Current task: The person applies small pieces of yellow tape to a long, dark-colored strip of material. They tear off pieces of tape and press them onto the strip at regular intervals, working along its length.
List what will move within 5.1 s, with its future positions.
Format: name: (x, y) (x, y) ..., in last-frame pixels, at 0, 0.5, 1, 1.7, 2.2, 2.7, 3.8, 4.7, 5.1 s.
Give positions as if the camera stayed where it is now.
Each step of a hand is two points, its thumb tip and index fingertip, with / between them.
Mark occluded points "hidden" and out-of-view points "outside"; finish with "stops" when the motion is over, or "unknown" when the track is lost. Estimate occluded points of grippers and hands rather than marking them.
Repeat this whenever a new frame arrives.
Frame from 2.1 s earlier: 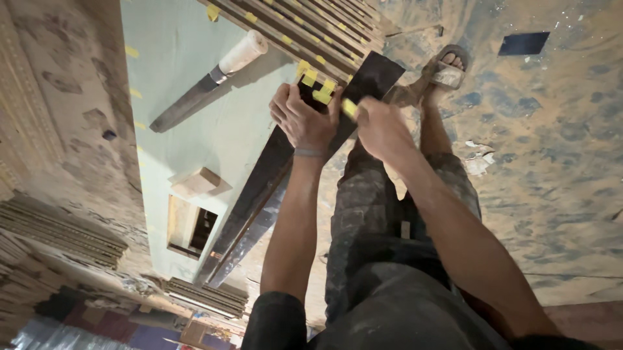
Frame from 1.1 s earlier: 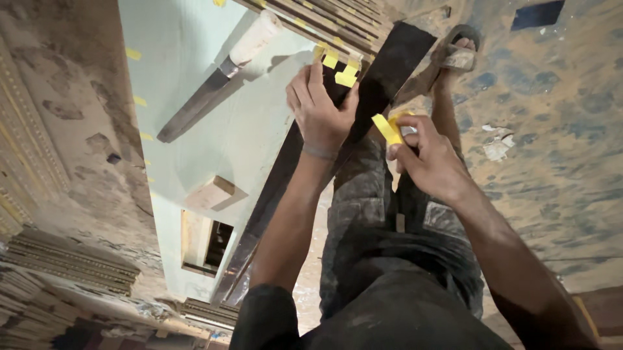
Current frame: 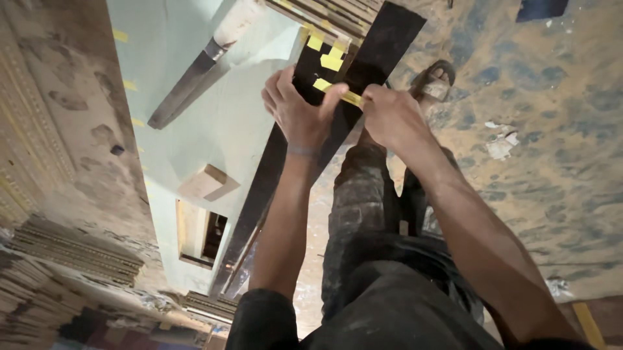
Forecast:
roll of yellow tape: (380, 109) (446, 178) (472, 193) (413, 160) (364, 128) (381, 124) (372, 134) (384, 158) (353, 136)
left hand: (343, 87)/(291, 68) (337, 95)/(277, 80) (337, 87)/(276, 60) (299, 180)/(269, 166) (320, 114)/(292, 79) (330, 96)/(307, 74) (324, 98)/(297, 76) (320, 92)/(292, 65) (324, 115)/(293, 78)
right hand: (367, 102)/(365, 103) (446, 175)/(443, 170) (467, 183)/(463, 183) (416, 174)/(416, 145) (358, 140)/(365, 124) (373, 121)/(375, 114) (367, 133)/(368, 132) (379, 158)/(381, 163) (347, 137)/(351, 135)

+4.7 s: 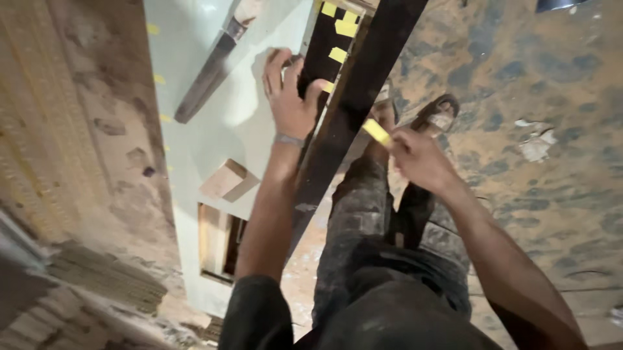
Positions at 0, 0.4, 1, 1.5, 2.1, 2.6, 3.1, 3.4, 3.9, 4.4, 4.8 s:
roll of yellow tape: (393, 146) (360, 124) (397, 136) (345, 123) (349, 119) (346, 106) (359, 150) (382, 145) (335, 124) (355, 122) (348, 131)
left hand: (325, 82)/(298, 59) (330, 104)/(299, 70) (317, 96)/(275, 58) (275, 92)/(287, 63) (296, 88)/(283, 63) (298, 86)/(264, 64) (304, 77)/(258, 63) (309, 80)/(264, 60) (295, 105)/(277, 78) (304, 97)/(276, 75) (308, 91)/(262, 77)
right hand: (388, 146)/(390, 151) (354, 124)/(358, 124) (396, 137)/(392, 136) (334, 120)/(333, 127) (345, 116)/(346, 120) (343, 132)/(341, 109) (357, 148)/(362, 157) (377, 144)/(375, 143) (331, 125)/(333, 129) (350, 121)/(352, 117) (344, 130)/(349, 133)

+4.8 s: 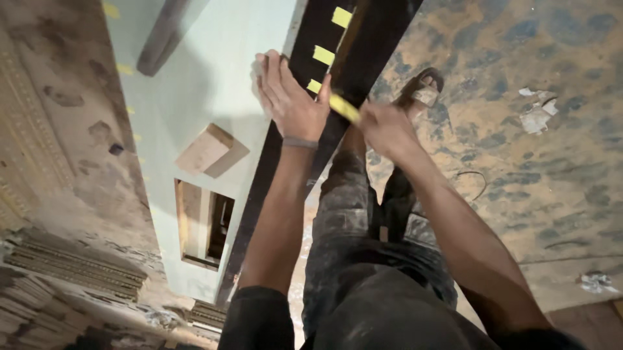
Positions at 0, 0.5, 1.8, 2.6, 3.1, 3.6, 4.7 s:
roll of yellow tape: (364, 120) (380, 135) (399, 143) (359, 94) (366, 92) (400, 140) (384, 105)
left hand: (325, 76)/(278, 59) (307, 78)/(284, 44) (336, 79)/(281, 56) (323, 74)/(294, 47) (328, 73)/(278, 51) (326, 79)/(275, 50) (281, 109)/(256, 72)
right hand: (361, 118)/(365, 121) (375, 138)/(375, 144) (397, 141)/(395, 146) (350, 94)/(355, 93) (362, 107)/(365, 100) (400, 139)/(399, 144) (351, 113)/(357, 92)

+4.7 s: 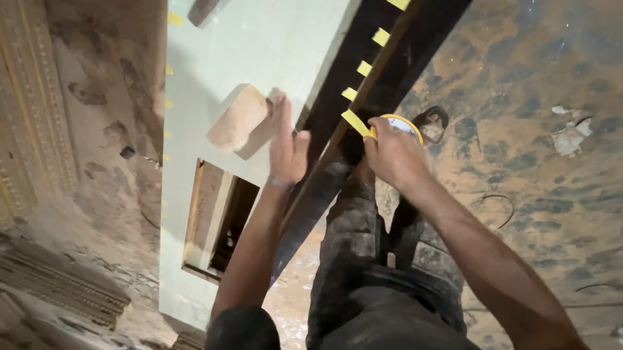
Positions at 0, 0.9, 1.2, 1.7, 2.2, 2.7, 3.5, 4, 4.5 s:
roll of yellow tape: (397, 132) (386, 123) (389, 144) (390, 142) (374, 118) (381, 120) (417, 134) (382, 118) (367, 120)
left hand: (304, 131)/(284, 98) (352, 105)/(312, 78) (339, 87)/(298, 65) (322, 74)/(307, 55) (347, 96)/(317, 65) (352, 96)/(310, 70) (324, 96)/(305, 64) (343, 96)/(319, 65) (317, 87)/(303, 59)
right hand: (367, 138)/(373, 120) (380, 132)/(383, 128) (381, 145)/(383, 143) (386, 139)/(389, 140) (373, 116)/(371, 119) (377, 119)/(379, 117) (404, 142)/(406, 131) (368, 123)/(368, 109) (358, 115)/(359, 115)

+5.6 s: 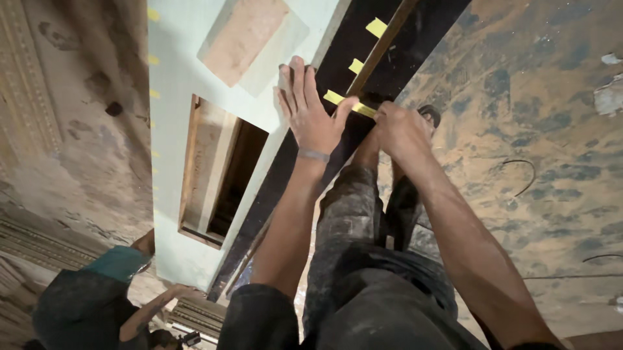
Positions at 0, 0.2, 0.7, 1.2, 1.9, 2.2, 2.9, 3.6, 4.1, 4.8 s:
roll of yellow tape: (384, 118) (382, 120) (406, 171) (383, 121) (404, 160) (420, 154) (430, 154) (376, 138) (386, 136) (480, 213)
left hand: (352, 98)/(310, 69) (352, 90)/(310, 69) (333, 71)/(315, 50) (357, 96)/(339, 65) (354, 96)/(315, 72) (341, 87)/(320, 66) (355, 87)/(319, 48) (339, 112)/(320, 84) (353, 109)/(315, 75) (380, 85)/(336, 58)
right hand: (378, 117)/(383, 118) (379, 118)/(378, 121) (401, 168)/(401, 172) (378, 119)/(379, 118) (404, 157)/(405, 159) (422, 153)/(417, 159) (431, 154)/(428, 156) (368, 134)/(373, 135) (378, 133)/(383, 134) (482, 207)/(479, 209)

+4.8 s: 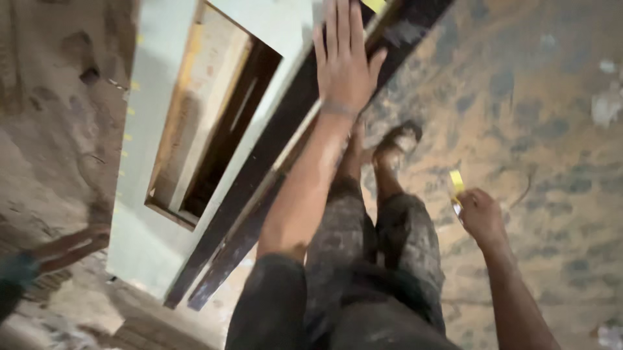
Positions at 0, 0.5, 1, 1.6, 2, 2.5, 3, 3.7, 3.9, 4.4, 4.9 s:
roll of yellow tape: (458, 202) (432, 204) (381, 157) (372, 153) (362, 137) (344, 120) (361, 124) (370, 166) (351, 140) (366, 140) (358, 128)
left hand: (387, 44)/(354, 2) (270, 207)/(247, 198) (245, 214)/(239, 207) (316, 147)/(292, 111) (273, 142)/(262, 125) (327, 93)/(308, 63) (335, 97)/(296, 56) (310, 74)/(289, 42) (309, 96)/(284, 56) (325, 94)/(294, 56) (328, 88)/(291, 59)
right hand: (462, 195)/(458, 199) (434, 197)/(432, 202) (382, 156)/(379, 154) (373, 146)/(372, 148) (360, 132)/(363, 129) (339, 116)/(345, 121) (354, 120)/(354, 119) (367, 164)/(367, 172) (343, 134)/(344, 141) (360, 133)/(359, 137) (351, 134)/(354, 135)

